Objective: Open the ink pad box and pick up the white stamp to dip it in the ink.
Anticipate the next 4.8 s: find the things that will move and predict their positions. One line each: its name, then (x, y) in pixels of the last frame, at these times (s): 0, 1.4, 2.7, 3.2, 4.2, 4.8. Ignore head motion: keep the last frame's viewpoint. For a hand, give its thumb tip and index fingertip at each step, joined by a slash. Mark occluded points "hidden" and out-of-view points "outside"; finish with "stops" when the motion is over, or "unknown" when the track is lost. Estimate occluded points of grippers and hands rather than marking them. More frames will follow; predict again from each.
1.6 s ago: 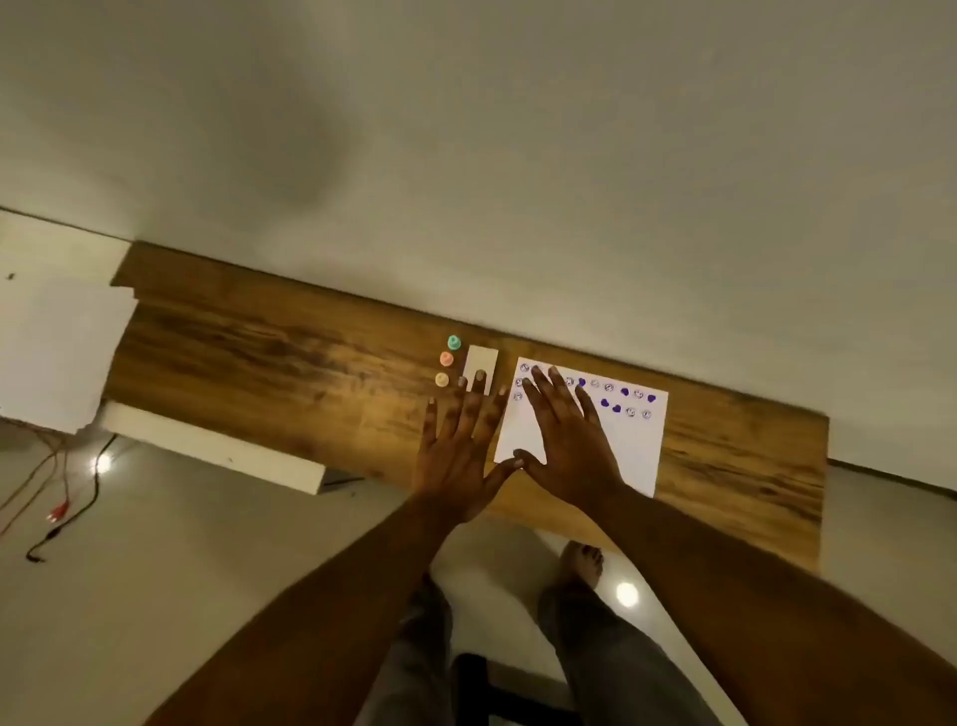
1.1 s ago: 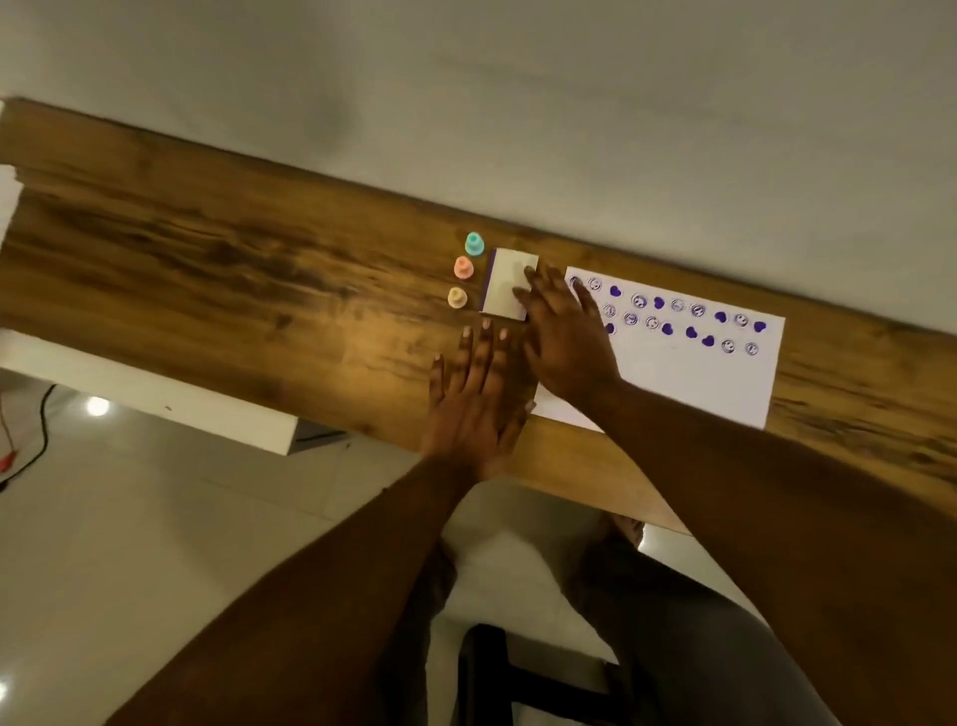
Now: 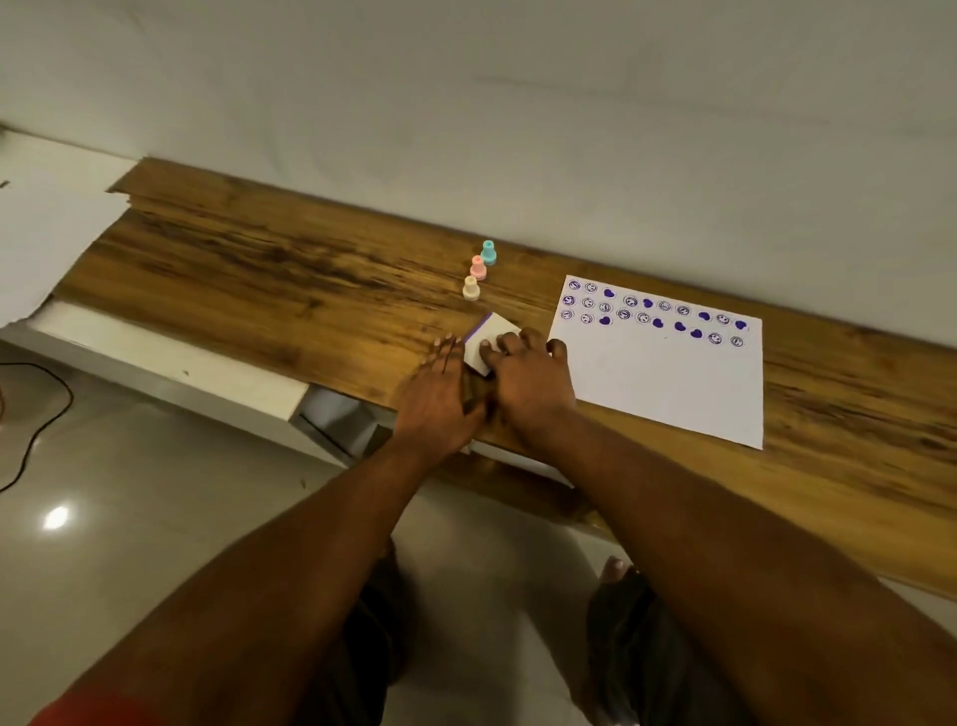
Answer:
purple ink pad box with white lid: (490, 343) (485, 374) stops
white stamp: (471, 287) (471, 287) (471, 287) (466, 293) (448, 327) (466, 337)
white round stamp cap: hidden hidden hidden hidden (438, 329) (455, 340)
left hand: (492, 395)/(456, 334) (472, 394)/(451, 337) (470, 390)/(447, 339) (468, 392)/(447, 339) (450, 330)/(431, 314) (461, 343)/(456, 324)
right hand: (495, 392)/(487, 345) (486, 346)/(478, 345) (493, 309)/(488, 297) (474, 312)/(460, 279) (448, 309)/(452, 322) (464, 328)/(470, 349)

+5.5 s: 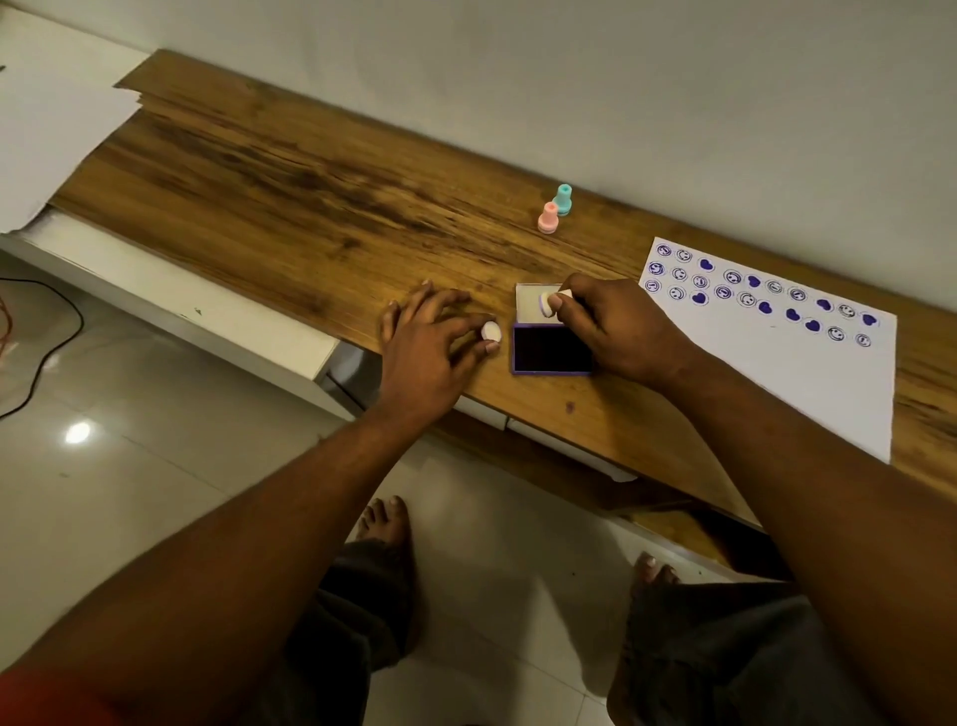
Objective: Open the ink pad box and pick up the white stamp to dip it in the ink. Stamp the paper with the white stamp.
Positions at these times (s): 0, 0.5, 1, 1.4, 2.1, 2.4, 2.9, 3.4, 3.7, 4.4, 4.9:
white stamp: (555, 302) (575, 326) (578, 329) (575, 329) (557, 339) (584, 312) (646, 253) (870, 299) (867, 295) (770, 272) (740, 305)
left hand: (491, 340)/(486, 317) (538, 355)/(512, 292) (554, 367)/(540, 318) (554, 370)/(541, 321) (550, 369)/(538, 320) (549, 369)/(539, 321) (572, 366)/(547, 308) (751, 392)/(722, 326) (761, 425)/(729, 358) (748, 414)/(728, 365) (748, 422)/(730, 367)
right hand: (550, 295)/(553, 307) (556, 324)/(579, 322) (565, 324)/(591, 329) (561, 325)/(589, 331) (560, 363)/(577, 342) (565, 358)/(578, 344) (666, 234)/(653, 272) (865, 304)/(865, 289) (866, 294)/(871, 292) (767, 270)/(766, 268) (737, 304)/(744, 302)

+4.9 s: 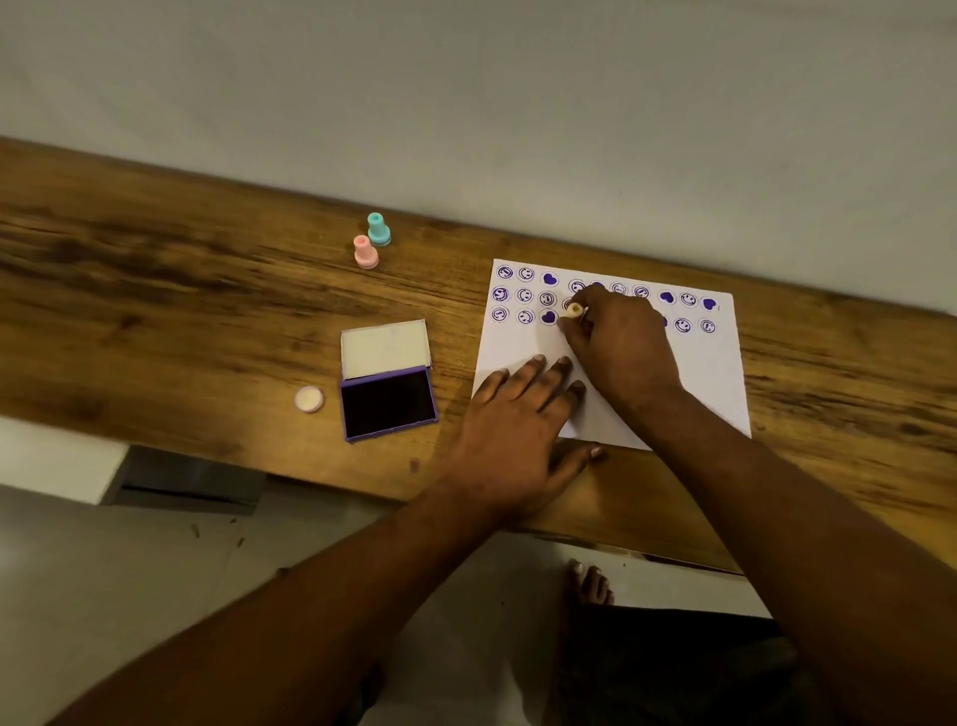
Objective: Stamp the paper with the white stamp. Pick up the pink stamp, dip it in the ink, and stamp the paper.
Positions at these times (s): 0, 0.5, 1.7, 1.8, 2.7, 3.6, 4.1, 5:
white stamp: (573, 313) (572, 313) (535, 268) (483, 277) (297, 394) (289, 392) stops
pink stamp: (365, 251) (365, 251) (365, 251) (365, 251) (365, 251) (365, 251) (368, 261) (405, 393)
left hand: (595, 439)/(576, 378) (596, 444)/(576, 377) (485, 377)/(465, 326) (406, 348)/(386, 308) (302, 415)/(296, 381) (301, 415)/(283, 368) (279, 406)/(261, 362) (403, 425)/(382, 399)
right hand: (569, 313)/(577, 308) (568, 315)/(578, 300) (535, 263)/(533, 277) (477, 277)/(482, 276) (299, 400)/(292, 371) (364, 277)/(368, 226) (362, 259)/(366, 249) (397, 390)/(399, 387)

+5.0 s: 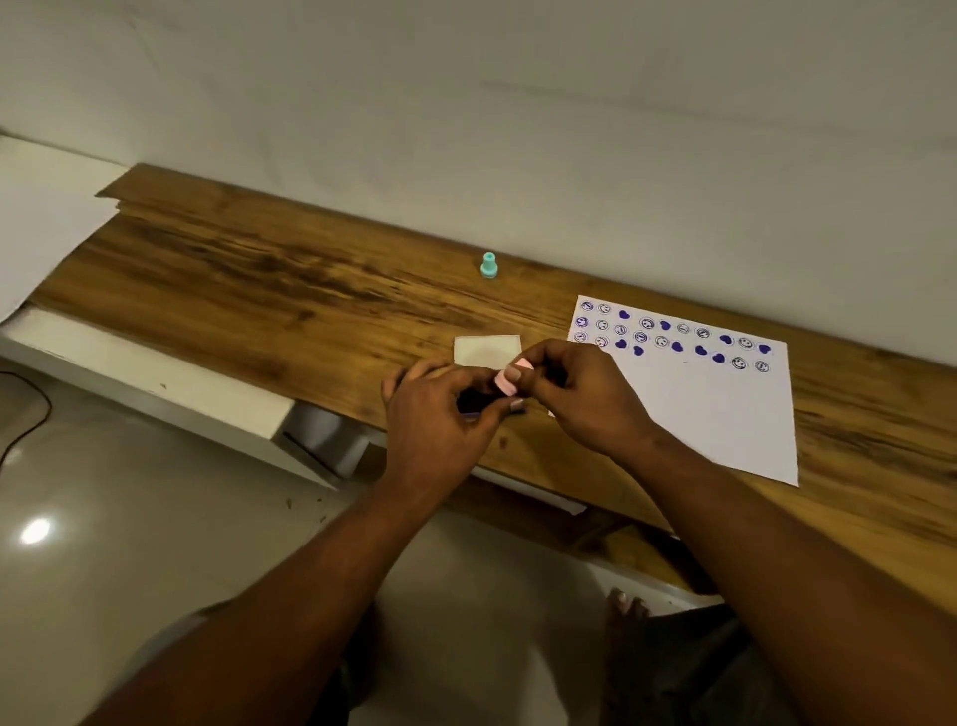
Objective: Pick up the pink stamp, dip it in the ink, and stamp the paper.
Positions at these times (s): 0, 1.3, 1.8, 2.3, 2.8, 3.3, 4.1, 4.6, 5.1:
pink stamp: (513, 376) (491, 352) (500, 356) (504, 362) (501, 376) (489, 343) (494, 389) (502, 373) (703, 330)
pink round stamp cap: (504, 385) (381, 363) stops
left hand: (516, 392)/(496, 377) (387, 374)/(373, 353) (392, 361)/(374, 331) (489, 399)/(471, 339) (487, 405)/(468, 358) (488, 407)/(471, 361) (490, 409)/(474, 363) (495, 410)/(479, 359) (628, 428)/(599, 361)
right hand: (513, 368)/(511, 369) (484, 348)/(488, 340) (495, 354)/(497, 344) (497, 364)/(501, 352) (498, 373)/(499, 365) (488, 347)/(491, 335) (497, 407)/(494, 368) (501, 371)/(503, 359) (703, 328)/(699, 327)

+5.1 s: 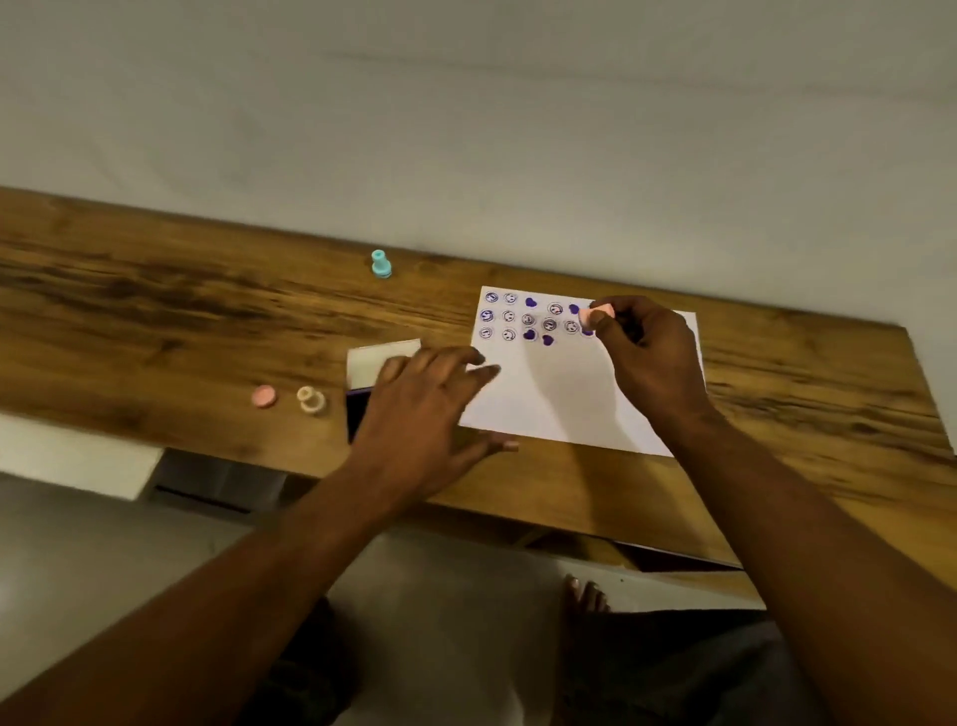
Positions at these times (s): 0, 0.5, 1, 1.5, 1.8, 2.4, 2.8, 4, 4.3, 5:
pink stamp: (597, 314) (610, 346) (586, 334) (579, 325) (576, 291) (574, 334) (575, 333) (436, 298) (284, 330) (257, 388)
left hand: (523, 436)/(493, 362) (591, 434)/(573, 364) (589, 433)/(575, 367) (588, 433)/(574, 368) (589, 432)/(571, 367) (591, 434)/(572, 370) (595, 433)/(574, 370) (294, 382)/(280, 344) (259, 413)/(229, 380) (255, 403)/(243, 384)
right hand: (596, 313)/(593, 311) (603, 341)/(612, 336) (581, 331)/(584, 324) (576, 321)/(579, 317) (577, 285)/(575, 289) (569, 329)/(577, 320) (564, 326)/(574, 324) (422, 297)/(432, 284) (263, 336)/(276, 319) (235, 391)/(240, 376)

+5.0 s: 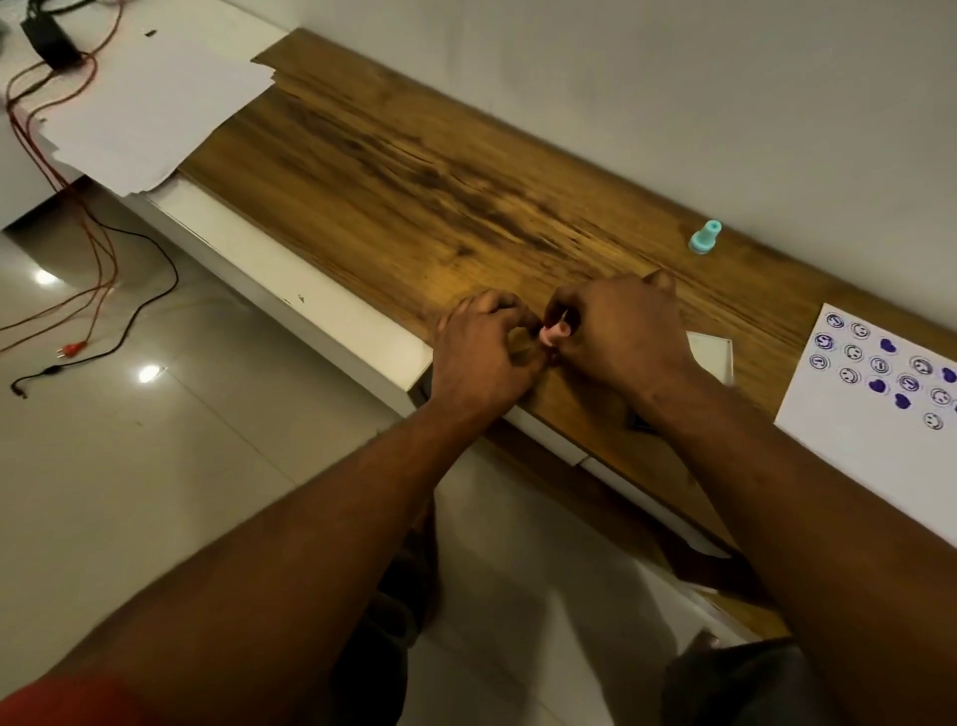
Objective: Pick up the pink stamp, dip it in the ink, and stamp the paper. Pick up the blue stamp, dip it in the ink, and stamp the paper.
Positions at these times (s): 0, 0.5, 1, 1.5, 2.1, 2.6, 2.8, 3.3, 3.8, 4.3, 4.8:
blue stamp: (706, 237) (706, 237) (706, 237) (706, 237) (706, 237) (696, 255) (646, 282) (648, 363) (686, 368) (707, 367) (704, 394)
blue round stamp cap: hidden hidden hidden hidden hidden (682, 261) (637, 292) (637, 373) (576, 399) stops
left hand: (551, 347)/(537, 321) (557, 347)/(540, 323) (554, 348)/(538, 320) (556, 349)/(539, 313) (516, 313)/(524, 291) (532, 307)/(530, 283) (625, 321)/(595, 269) (640, 382)/(629, 356) (584, 410)/(567, 375) (589, 410)/(564, 364) (674, 519)/(652, 428)
right hand: (545, 329)/(551, 316) (563, 327)/(558, 308) (560, 326)/(545, 312) (554, 314)/(562, 255) (689, 283)/(706, 213) (687, 260)/(698, 239) (652, 277)/(655, 266) (657, 369)/(655, 355) (693, 377)/(691, 350) (713, 370)/(710, 347) (708, 397)/(709, 379)

